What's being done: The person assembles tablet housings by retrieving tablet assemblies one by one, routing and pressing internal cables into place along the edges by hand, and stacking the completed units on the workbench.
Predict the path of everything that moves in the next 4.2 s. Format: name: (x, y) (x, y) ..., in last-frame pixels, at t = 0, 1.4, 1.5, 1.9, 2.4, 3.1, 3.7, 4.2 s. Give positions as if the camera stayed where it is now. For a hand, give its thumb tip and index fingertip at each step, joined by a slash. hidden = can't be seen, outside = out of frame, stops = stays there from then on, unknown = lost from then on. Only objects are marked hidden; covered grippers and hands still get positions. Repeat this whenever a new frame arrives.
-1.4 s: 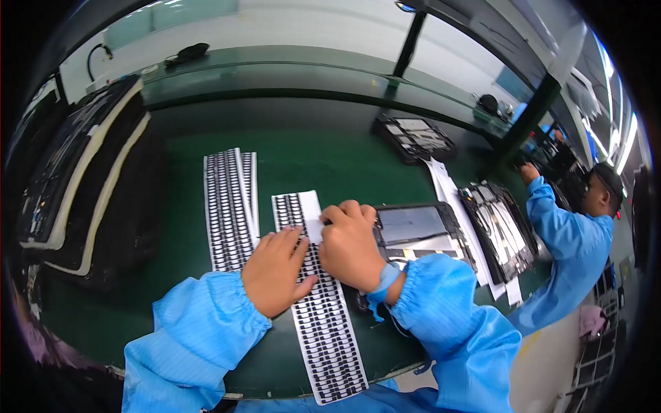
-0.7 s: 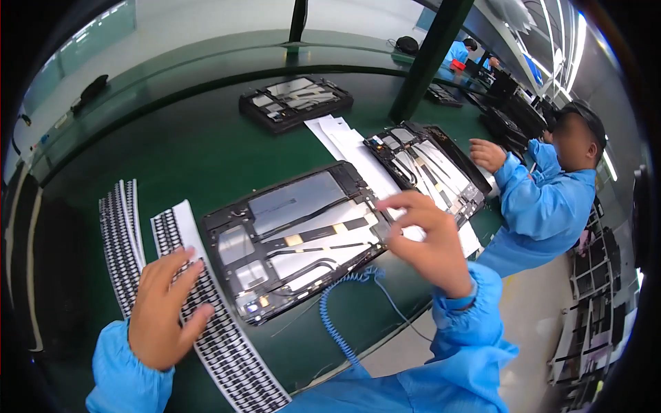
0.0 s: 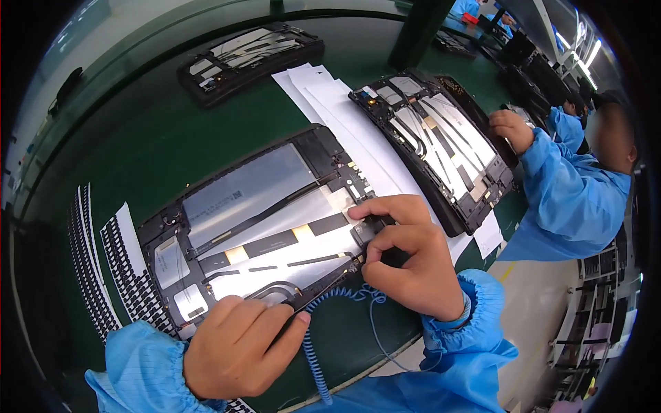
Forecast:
left hand: (284, 342)/(298, 319) (311, 324)/(333, 298) (312, 323)/(333, 300) (312, 321)/(329, 293) (188, 355)/(151, 308) unknown
right hand: (374, 266)/(377, 264) (374, 271)/(371, 268) (374, 270)/(371, 268) (363, 261)/(365, 254) (380, 245)/(385, 194) unknown

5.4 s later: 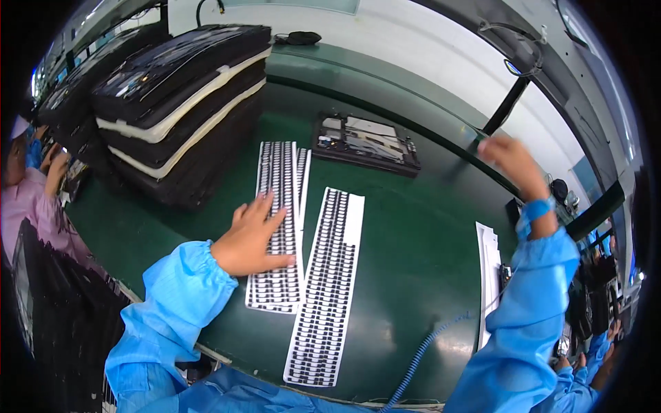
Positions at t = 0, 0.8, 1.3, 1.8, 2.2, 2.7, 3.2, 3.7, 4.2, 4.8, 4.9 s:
open black tablet assembly: (366, 142) (351, 132) (436, 220) (422, 272) (428, 269) (428, 269) (422, 269) stops
single white sheet of black stickers: (325, 286) (325, 286) (325, 286) (316, 299) (321, 301) (321, 299) (325, 273) stops
bunch of white sheets of black stickers: (279, 227) (262, 259) (250, 245) (267, 215) stops
left hand: (293, 258)/(283, 201) (312, 134)/(293, 116) (249, 273)/(265, 241) (291, 334)/(318, 310) (322, 289)/(340, 256) (323, 286)/(337, 252) (361, 323)/(393, 307) (363, 325)/(387, 317) (377, 326)/(395, 319) stops
right hand: (477, 144)/(480, 153) (402, 136)/(403, 142) (518, 241)/(510, 233) (487, 290)/(490, 285) (362, 273)/(366, 270) (349, 259)/(354, 255) (435, 313)/(437, 314) (424, 317)/(426, 317) stops

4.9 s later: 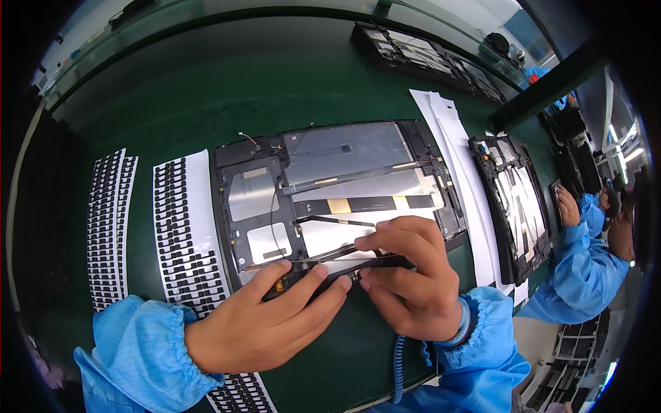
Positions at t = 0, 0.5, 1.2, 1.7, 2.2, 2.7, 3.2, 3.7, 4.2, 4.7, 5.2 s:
open black tablet assembly: (336, 201) (354, 201) (354, 201) (334, 193) (347, 195) (350, 192) (356, 191) (334, 197) hidden hidden hidden
single white sheet of black stickers: (196, 279) (196, 279) (222, 306) (199, 332) stops
left hand: (303, 322)/(328, 300) (202, 287)/(209, 237) (198, 271)/(197, 223) (318, 325)/(353, 278) (358, 306)/(378, 280) (371, 306)/(399, 272) (369, 306)/(402, 270) (259, 299)/(213, 233) unknown
right hand: (373, 284)/(373, 278) (291, 291)/(284, 283) (214, 241)/(216, 234) (445, 242)/(448, 241) (431, 251)/(435, 249) (437, 257)/(439, 250) (428, 252)/(433, 245) (427, 206)/(434, 192) unknown

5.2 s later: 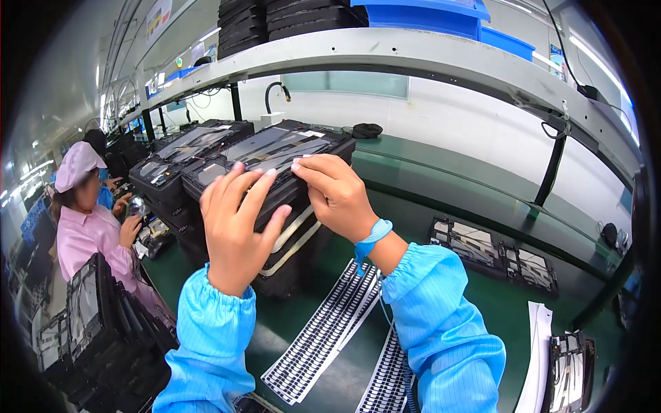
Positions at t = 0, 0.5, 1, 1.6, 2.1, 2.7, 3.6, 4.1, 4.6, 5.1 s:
open black tablet assembly: (271, 155) (258, 161) (310, 145) (350, 130) (342, 130) (331, 130) (315, 135) (315, 135) (315, 135) hidden
open black tablet assembly: (465, 244) (465, 244) (465, 244) (465, 244) (465, 244) (465, 244) (402, 225) (486, 358) (481, 353) (481, 353)
stack of tablets with black and cream foam pads: (284, 232) (284, 232) (313, 203) (345, 180) (338, 182) (333, 175) (314, 171) stops
left hand: (276, 209)/(263, 175) (237, 287)/(200, 267) (264, 247)/(255, 226) (287, 187)/(300, 183) (284, 181)/(296, 178) (289, 168)/(275, 174) (370, 217)/(354, 208) (393, 366)/(408, 325) (386, 384)/(410, 350) (387, 377)/(412, 341)
right hand: (311, 183)/(294, 168) (350, 174)/(352, 159) (352, 231)/(364, 204) (378, 232)/(400, 201) (363, 220)/(392, 209) (343, 230)/(358, 217) (435, 228)/(452, 228) (537, 365)/(532, 353) (425, 363)/(429, 360) (439, 360)/(441, 358)

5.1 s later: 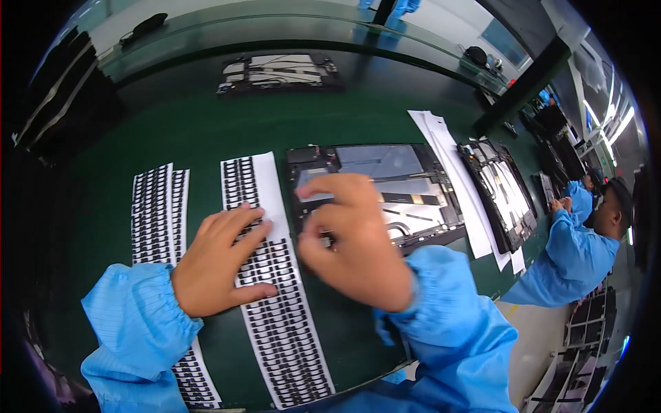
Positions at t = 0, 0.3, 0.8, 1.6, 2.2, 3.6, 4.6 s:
single white sheet of black stickers: (271, 284) (264, 255) (264, 255) (264, 255) (276, 287) (278, 192) (278, 192)
left hand: (271, 291)/(268, 227) (312, 312)/(339, 260) (331, 300)/(352, 280) (337, 303)/(375, 269) (269, 289)/(275, 235) (381, 288)/(398, 271) (392, 282)/(413, 262)
right hand: (321, 239)/(322, 234) (412, 260)/(413, 259) (398, 264)/(400, 261) (399, 264)/(397, 253) (315, 258)/(316, 250) (442, 247)/(442, 247) (441, 253)/(444, 244)

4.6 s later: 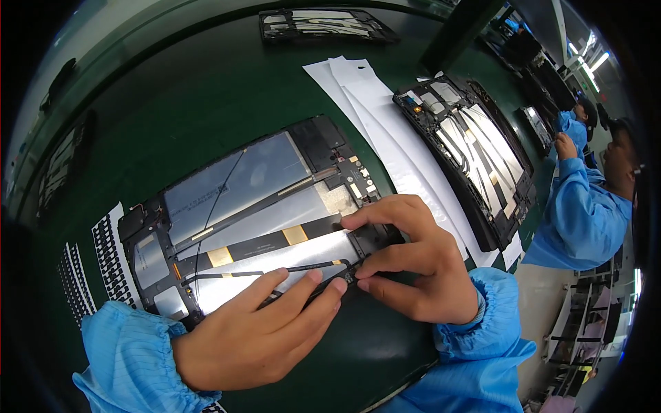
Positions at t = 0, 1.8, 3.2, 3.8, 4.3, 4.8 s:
open black tablet assembly: (256, 227) (81, 374) hidden (70, 340) (62, 352) (62, 352)
open black tablet assembly: (64, 165) (64, 165) (84, 158) (304, 176) (333, 217) (292, 234)
single white sheet of black stickers: (116, 268) (116, 268) (116, 268) (116, 268) (184, 352) (187, 361)
bunch of white sheets of black stickers: (75, 284) (130, 362) (114, 357) stops
left hand: (302, 335)/(327, 305) (114, 411)/(103, 393) (46, 217)/(34, 206) (100, 382)/(74, 371) (207, 390)/(192, 352) (192, 357)/(168, 322)
right hand: (372, 284)/(370, 276) (93, 300)/(83, 279) (75, 129)/(87, 121) (482, 170)/(462, 138) (447, 210)/(433, 187) (223, 323)/(214, 319)

